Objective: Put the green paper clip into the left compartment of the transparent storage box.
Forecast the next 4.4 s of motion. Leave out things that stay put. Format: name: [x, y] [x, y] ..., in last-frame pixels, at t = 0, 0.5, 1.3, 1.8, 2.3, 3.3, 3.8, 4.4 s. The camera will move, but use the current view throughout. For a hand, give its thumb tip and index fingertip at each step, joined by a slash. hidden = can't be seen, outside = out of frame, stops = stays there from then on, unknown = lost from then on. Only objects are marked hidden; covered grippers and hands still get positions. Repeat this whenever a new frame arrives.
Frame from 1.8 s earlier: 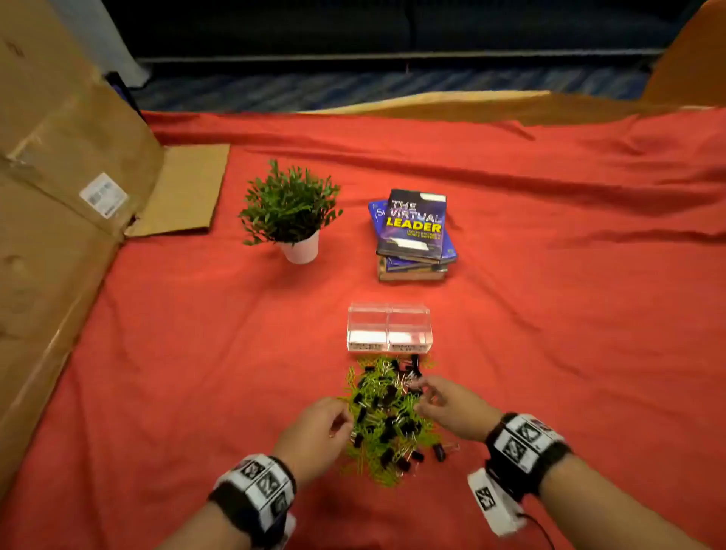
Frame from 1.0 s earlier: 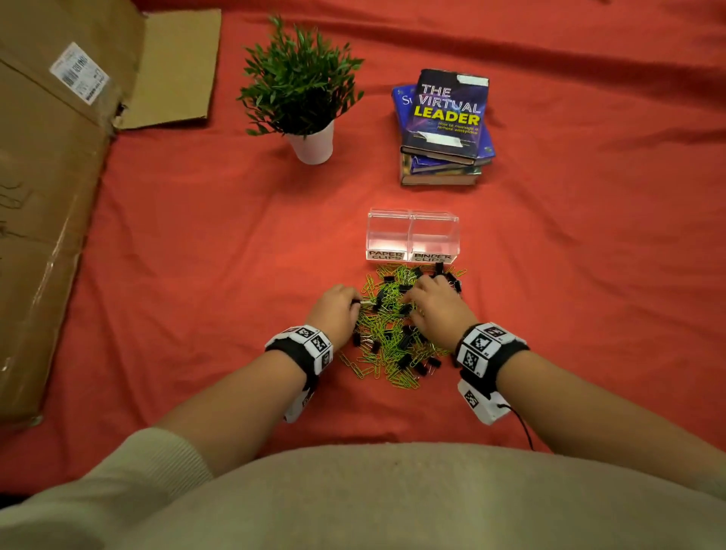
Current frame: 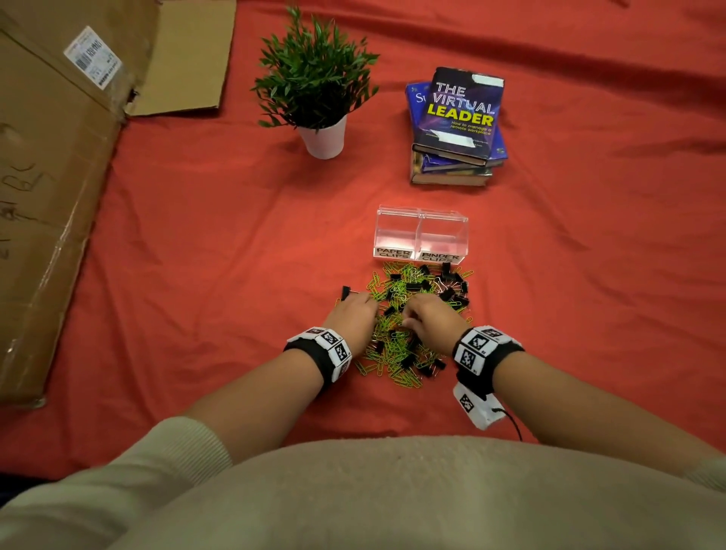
left hand: [375, 317]/[373, 314] [373, 296]/[374, 296] [391, 245]/[396, 239] [382, 297]/[380, 276] [372, 294]/[377, 284] [368, 275]/[379, 274] [389, 229]/[402, 228] [365, 298]/[372, 281]
right hand: [405, 319]/[406, 323] [409, 232]/[407, 231] [418, 313]/[407, 311] [425, 301]/[418, 274] [412, 301]/[412, 282] [404, 305]/[404, 268] [412, 298]/[415, 299] [406, 230]/[408, 232]

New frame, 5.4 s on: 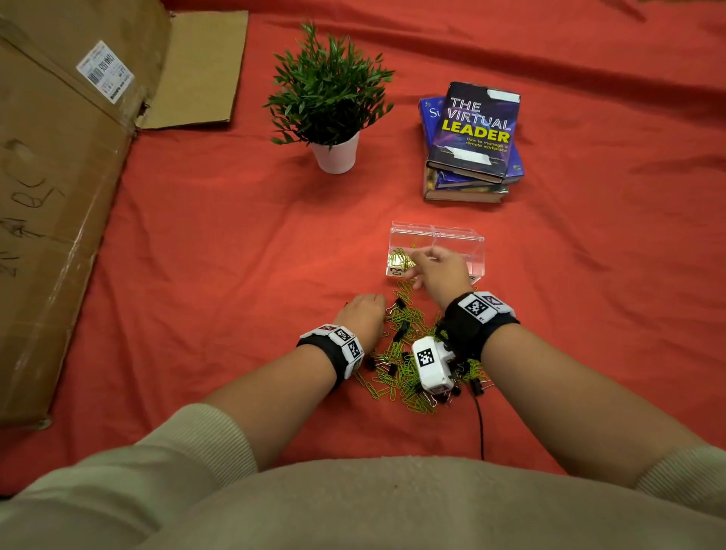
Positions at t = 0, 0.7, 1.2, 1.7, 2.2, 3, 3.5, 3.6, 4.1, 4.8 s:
green paper clip: hidden [389, 293] [413, 253] hidden hidden hidden hidden hidden hidden hidden
small bunch of green paper clips: hidden hidden hidden hidden hidden [399, 324] [413, 243] [411, 236] hidden hidden
black binder clip: hidden [399, 301] [399, 301] [398, 302] [367, 298] [360, 298] stops
left hand: [375, 317]/[379, 309] [388, 293]/[390, 291] [409, 261]/[410, 255] [394, 305]/[398, 295] [364, 296]/[368, 293] [373, 329]/[373, 325] [375, 329]/[374, 321] [375, 329]/[373, 320] [407, 252]/[406, 249] [367, 350]/[363, 335]
right hand: [412, 251]/[408, 255] [416, 314]/[401, 286] [427, 304]/[422, 306] [418, 270]/[415, 268] [426, 320]/[418, 304] [402, 328]/[400, 323] [412, 247]/[413, 245] [410, 244]/[410, 241] [418, 314]/[412, 315] [428, 313]/[425, 311]

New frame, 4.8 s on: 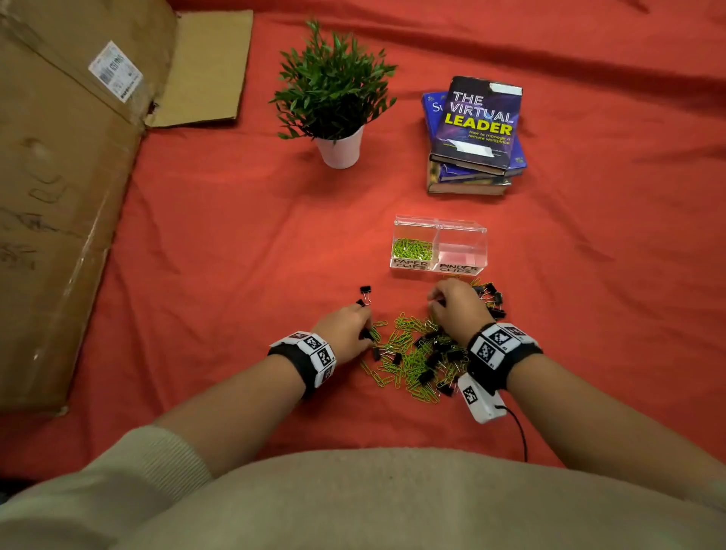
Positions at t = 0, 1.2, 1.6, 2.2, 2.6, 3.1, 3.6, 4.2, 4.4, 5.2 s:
left hand: [373, 340]/[368, 325] [370, 300]/[379, 289] [377, 317]/[381, 312] [410, 301]/[407, 289] [369, 329]/[355, 307] [381, 345]/[384, 324] [374, 339]/[380, 324] [376, 340]/[383, 331] [373, 331]/[381, 324] [414, 245]/[422, 237]
right hand: [432, 303]/[429, 301] [434, 347]/[432, 339] [413, 310]/[402, 303] [443, 333]/[443, 325] [399, 348]/[405, 305] [403, 352]/[399, 341] [414, 287]/[414, 288] [411, 265]/[409, 256] [399, 346]/[403, 325] [426, 282]/[425, 284]

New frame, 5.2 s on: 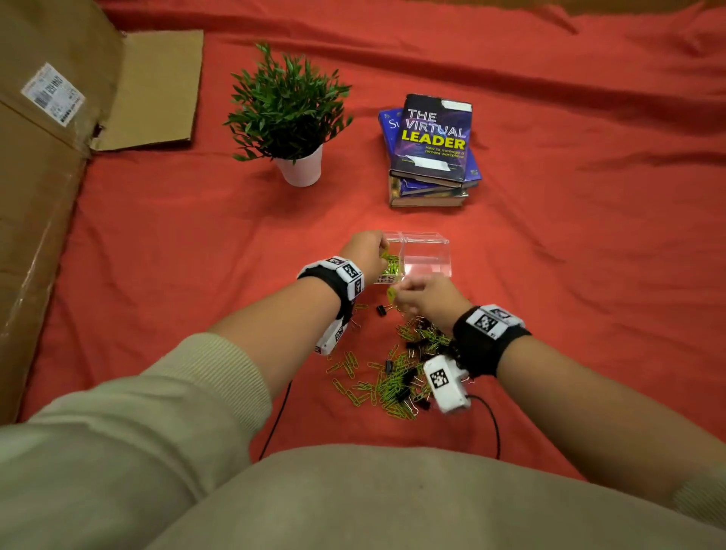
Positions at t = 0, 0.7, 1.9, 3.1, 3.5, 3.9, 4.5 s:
left hand: [380, 261]/[387, 252] [336, 347]/[330, 340] [340, 384]/[336, 369] [360, 312]/[363, 309] [392, 271]/[391, 259] [391, 391]/[379, 379] [379, 379]/[367, 361]
right hand: [394, 298]/[392, 300] [363, 297]/[359, 297] [360, 400]/[354, 378] [395, 290]/[389, 291] [408, 385]/[394, 372] [420, 347]/[408, 340] [400, 378]/[387, 348]

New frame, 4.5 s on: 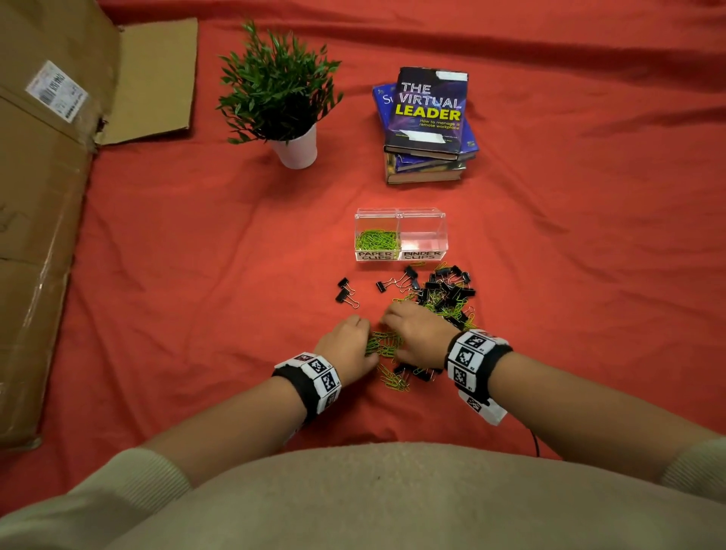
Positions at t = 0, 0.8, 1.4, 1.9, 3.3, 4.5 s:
small bunch of green paper clips: hidden [387, 307] [378, 229] hidden hidden hidden
left hand: [377, 352]/[366, 336] [366, 346]/[364, 336] [369, 308]/[364, 306] [382, 231]/[374, 222] [375, 349]/[376, 345] [379, 330]/[375, 325]
right hand: [399, 351]/[385, 322] [390, 315]/[393, 316] [378, 233]/[380, 227] [412, 317]/[407, 317] [388, 261]/[385, 257] [398, 347]/[392, 335]

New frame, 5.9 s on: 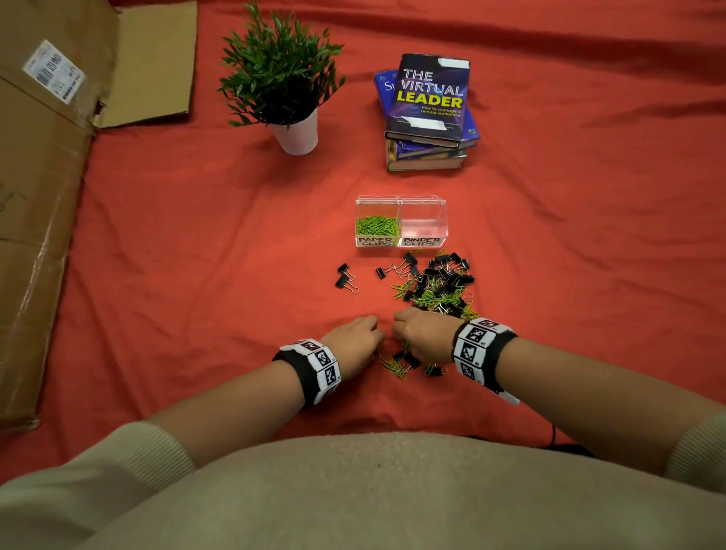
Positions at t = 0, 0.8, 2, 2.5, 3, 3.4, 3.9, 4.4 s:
left hand: [373, 349]/[374, 339] [367, 329]/[367, 328] [398, 351]/[403, 336] [385, 316]/[382, 304] [399, 363]/[403, 355] [397, 359]/[395, 350] [395, 328]/[406, 325] [416, 349]/[414, 343]
right hand: [418, 341]/[405, 336] [391, 238]/[393, 242] [427, 339]/[419, 336] [438, 315]/[415, 314] [437, 355]/[422, 351] [433, 355]/[429, 353] [434, 318]/[422, 311] [462, 311]/[460, 312]

